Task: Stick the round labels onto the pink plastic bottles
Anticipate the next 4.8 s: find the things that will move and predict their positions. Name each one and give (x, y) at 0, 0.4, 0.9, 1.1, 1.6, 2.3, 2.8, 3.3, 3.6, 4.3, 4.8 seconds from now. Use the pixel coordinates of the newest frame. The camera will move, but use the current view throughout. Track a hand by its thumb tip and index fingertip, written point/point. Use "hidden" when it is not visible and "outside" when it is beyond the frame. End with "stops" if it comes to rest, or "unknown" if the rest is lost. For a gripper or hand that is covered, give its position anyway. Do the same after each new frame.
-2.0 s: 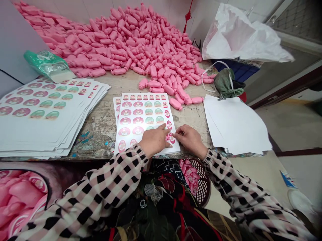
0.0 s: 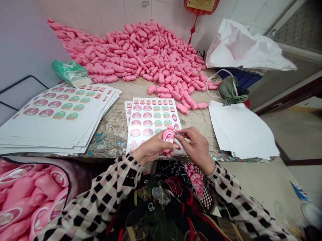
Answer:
pink plastic bottle: (168, 140) (178, 144) (206, 177) hidden hidden hidden hidden hidden hidden hidden hidden
pink plastic bottle: (183, 109) (183, 109) (183, 109) (183, 109) (187, 116) (170, 135) (174, 134) (175, 134) (175, 134) (176, 138) (162, 129)
pink oval label: (169, 139) (179, 146) hidden hidden hidden hidden hidden hidden hidden hidden hidden
small thin metal pick: (177, 133) (195, 148) (214, 165) (200, 129) (192, 127) (182, 123) (181, 125) (181, 126) (181, 124) hidden hidden
left hand: (179, 148)/(176, 135) (189, 160)/(182, 135) (173, 141)/(174, 135) (172, 142)/(173, 137) (170, 141)/(172, 136) (172, 140)/(173, 134) (176, 140)/(176, 133) (176, 140)/(178, 131) (176, 141)/(179, 130) (178, 144)/(182, 134) (161, 115)/(169, 118)
right hand: (177, 137)/(178, 134) (181, 141)/(179, 141) (208, 165)/(209, 166) (196, 130)/(195, 132) (190, 117)/(192, 117) (184, 124)/(182, 124) (182, 125)/(181, 126) (182, 126)/(181, 127) (181, 125)/(182, 126) stops

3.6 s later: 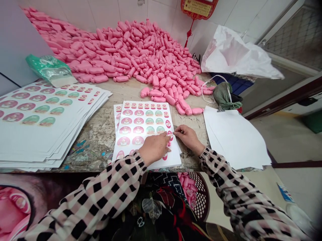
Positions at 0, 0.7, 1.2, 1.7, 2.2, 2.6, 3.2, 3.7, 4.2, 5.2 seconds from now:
pink plastic bottle: (168, 143) (169, 147) (153, 140) (153, 144) (154, 147) (158, 147) (200, 177) hidden hidden hidden
pink plastic bottle: (188, 110) (188, 110) (188, 110) (188, 110) (188, 110) (188, 110) (188, 110) (188, 110) (190, 115) (165, 129)
pink oval label: (170, 135) (171, 135) (170, 135) (156, 146) (157, 148) (161, 144) hidden hidden hidden hidden
small thin metal pick: (175, 132) hidden hidden hidden hidden hidden hidden (191, 118) (185, 118) (173, 120)
left hand: (169, 151)/(172, 139) (171, 154)/(176, 142) (152, 125)/(162, 127) (147, 125)/(162, 130) (162, 141)/(164, 133) (168, 155)/(167, 137) (173, 163)/(176, 147) (160, 149)/(163, 139) (161, 150)/(164, 140) (165, 134)/(165, 131)
right hand: (175, 133)/(175, 133) (175, 132)/(177, 134) (175, 134)/(178, 135) (160, 142)/(164, 144) (161, 144)/(165, 145) (168, 141)/(170, 141) (197, 172)/(198, 170) (188, 119)/(189, 120) (188, 116)/(189, 112) (174, 120)/(174, 122)

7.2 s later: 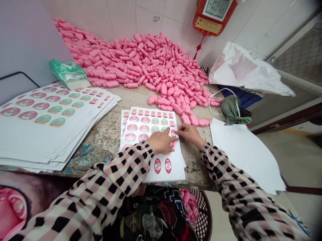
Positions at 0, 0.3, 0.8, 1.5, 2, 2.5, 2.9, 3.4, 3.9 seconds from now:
pink plastic bottle: (172, 144) (172, 144) (172, 146) (159, 154) (157, 156) (159, 162) (178, 173) (213, 213) hidden
pink oval label: (174, 133) (174, 133) (180, 129) (163, 152) (161, 154) (163, 156) (179, 168) hidden hidden
left hand: (174, 151)/(177, 139) (174, 151)/(177, 141) (174, 151)/(180, 139) (154, 131)/(168, 138) (154, 132)/(170, 140) (171, 170)/(173, 147) (190, 190)/(187, 153) (176, 176)/(181, 163) (162, 161)/(165, 150)
right hand: (175, 132)/(179, 133) (177, 131)/(179, 132) (184, 128)/(186, 130) (170, 149)/(174, 152) (167, 150)/(170, 152) (176, 153)/(177, 153) (180, 162)/(177, 160) (209, 209)/(209, 203) (192, 124)/(191, 125)

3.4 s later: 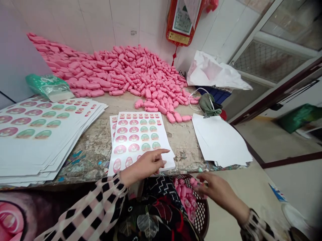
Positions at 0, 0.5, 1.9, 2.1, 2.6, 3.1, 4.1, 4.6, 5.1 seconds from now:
pink plastic bottle: (171, 118) (171, 118) (155, 164) (155, 163) (156, 164) (156, 163) (156, 173) (157, 175) (151, 153)
pink oval label: (160, 159) (160, 159) (160, 159) (160, 159) (160, 159) (160, 159) (160, 158) (162, 159) (170, 150)
left hand: (165, 163)/(169, 153) (152, 155)/(155, 145) (156, 170)/(156, 165) (156, 171)/(155, 166) (156, 169)/(156, 164) (156, 170)/(157, 162) (155, 181)/(164, 167) (155, 181)/(166, 167) (155, 156)/(159, 154)
right hand: (196, 186)/(197, 182) (175, 120)/(175, 122) (168, 155)/(168, 154) (166, 154)/(166, 155) (165, 157)/(165, 158) (166, 156)/(166, 157) (162, 156)/(165, 158) (166, 155)/(168, 158) (172, 151)/(174, 151)

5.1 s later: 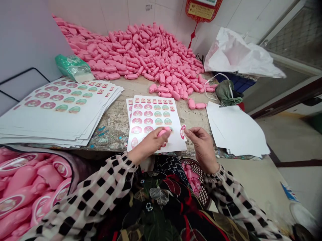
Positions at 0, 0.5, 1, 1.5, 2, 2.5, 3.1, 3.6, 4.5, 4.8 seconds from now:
pink plastic bottle: (163, 135) (163, 137) (164, 138) (164, 138) (172, 142) (197, 164) hidden hidden hidden hidden
pink plastic bottle: (192, 104) (192, 104) (192, 104) (192, 104) (192, 104) (192, 104) (192, 104) (192, 104) (189, 110) (165, 136)
pink oval label: (183, 132) (164, 139) (165, 139) (166, 140) (173, 142) hidden hidden hidden hidden hidden
left hand: (170, 134)/(173, 134) (156, 122)/(170, 128) (158, 124)/(171, 129) (174, 139)/(172, 132) (181, 151)/(174, 131) (135, 128)/(132, 120) (138, 128)/(131, 121) (153, 131)/(151, 119) (158, 134)/(155, 123) (171, 128)/(172, 129)
right hand: (186, 132)/(188, 133) (169, 135)/(171, 138) (170, 135)/(172, 138) (173, 138)/(174, 139) (173, 139)/(174, 141) (196, 167)/(199, 168) (181, 143)/(180, 137) (189, 114)/(187, 112) (188, 111)/(187, 112) (168, 138)/(162, 134)

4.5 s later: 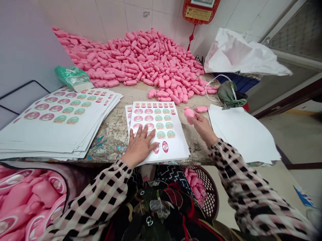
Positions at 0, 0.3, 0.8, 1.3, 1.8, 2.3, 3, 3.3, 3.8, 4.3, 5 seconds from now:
pink plastic bottle: (190, 115) (164, 147) (160, 154) (161, 161) (162, 161) (162, 162) (163, 164) (163, 163) (148, 147) (151, 148) (152, 148)
pink oval label: (165, 147) (165, 147) (165, 147) (165, 147) (165, 147) (165, 147) (165, 148) (169, 141) (163, 144) (153, 149) (153, 150)
left hand: (158, 143)/(155, 130) (170, 139)/(173, 138) (162, 160)/(164, 154) (160, 165)/(167, 155) (159, 164)/(167, 154) (159, 163)/(168, 155) (161, 167)/(173, 154) (161, 168)/(172, 155) (143, 129)/(158, 136) (142, 133)/(159, 136) (144, 134)/(160, 136)
right hand: (189, 117)/(188, 117) (168, 150)/(162, 145) (173, 143)/(173, 143) (171, 142)/(172, 143) (171, 143)/(172, 144) (170, 144)/(172, 145) (168, 145)/(172, 147) (174, 139)/(176, 141) (168, 142)/(172, 143) (158, 146)/(162, 148) (158, 146)/(162, 148)

